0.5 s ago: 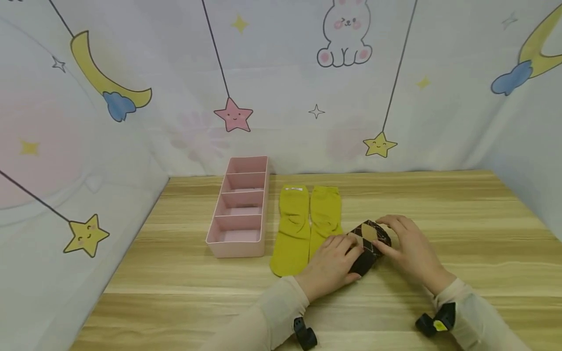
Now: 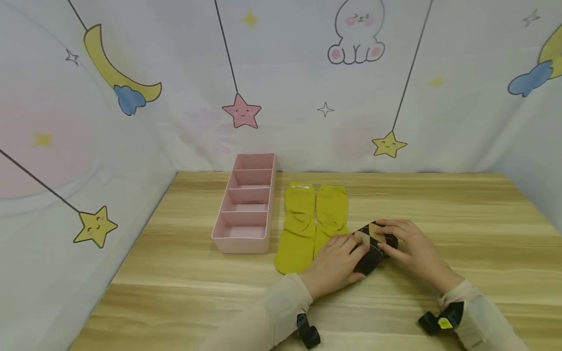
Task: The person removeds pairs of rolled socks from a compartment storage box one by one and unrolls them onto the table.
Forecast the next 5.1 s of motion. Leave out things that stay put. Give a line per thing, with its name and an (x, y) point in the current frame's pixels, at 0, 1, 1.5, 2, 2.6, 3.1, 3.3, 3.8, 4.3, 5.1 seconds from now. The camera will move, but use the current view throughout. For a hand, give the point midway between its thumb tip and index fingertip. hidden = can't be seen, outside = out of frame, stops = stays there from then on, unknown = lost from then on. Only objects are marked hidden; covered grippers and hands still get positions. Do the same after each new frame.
left hand: (359, 261) (356, 252) (356, 253) (353, 253) (349, 239) (345, 246) (348, 256) (353, 267) (355, 276) (355, 278)
right hand: (370, 237) (370, 249) (365, 256) (361, 256) (366, 247) (370, 238) (369, 234) (369, 225) (367, 230) (361, 239)

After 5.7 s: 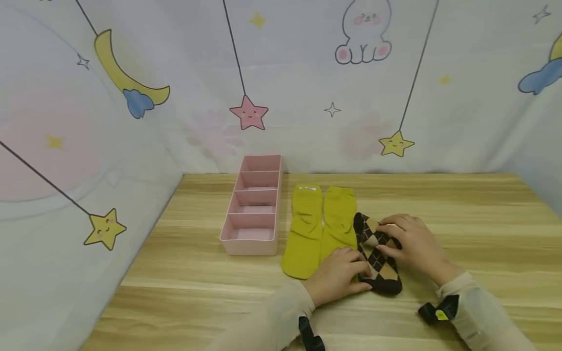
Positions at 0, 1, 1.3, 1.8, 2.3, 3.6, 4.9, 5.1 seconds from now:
brown argyle sock: (376, 253) (377, 247) (377, 246) (378, 247) (379, 248) (379, 242) stops
right hand: (369, 235) (377, 210) (374, 209) (369, 214) (368, 214) (376, 196) (374, 189) (374, 188)

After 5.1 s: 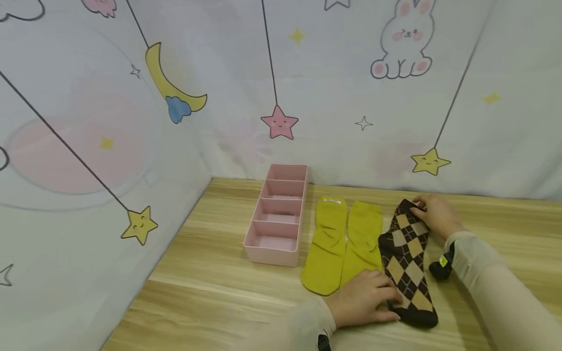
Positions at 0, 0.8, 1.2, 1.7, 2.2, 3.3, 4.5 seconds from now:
brown argyle sock: (406, 260) (406, 260) (405, 260) (405, 258) (405, 257) (427, 252) (455, 271)
left hand: (393, 308) (394, 305) (393, 304) (393, 298) (390, 300) (410, 295) (446, 318)
right hand: (404, 205) (404, 210) (403, 212) (404, 209) (407, 204) (427, 200) (448, 216)

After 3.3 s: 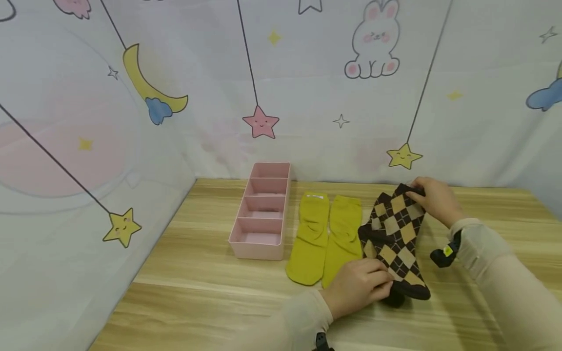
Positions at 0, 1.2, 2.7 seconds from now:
brown argyle sock: (400, 240) (426, 256) (423, 262)
left hand: (385, 280) (418, 298) (412, 300)
right hand: (400, 192) (420, 207) (417, 210)

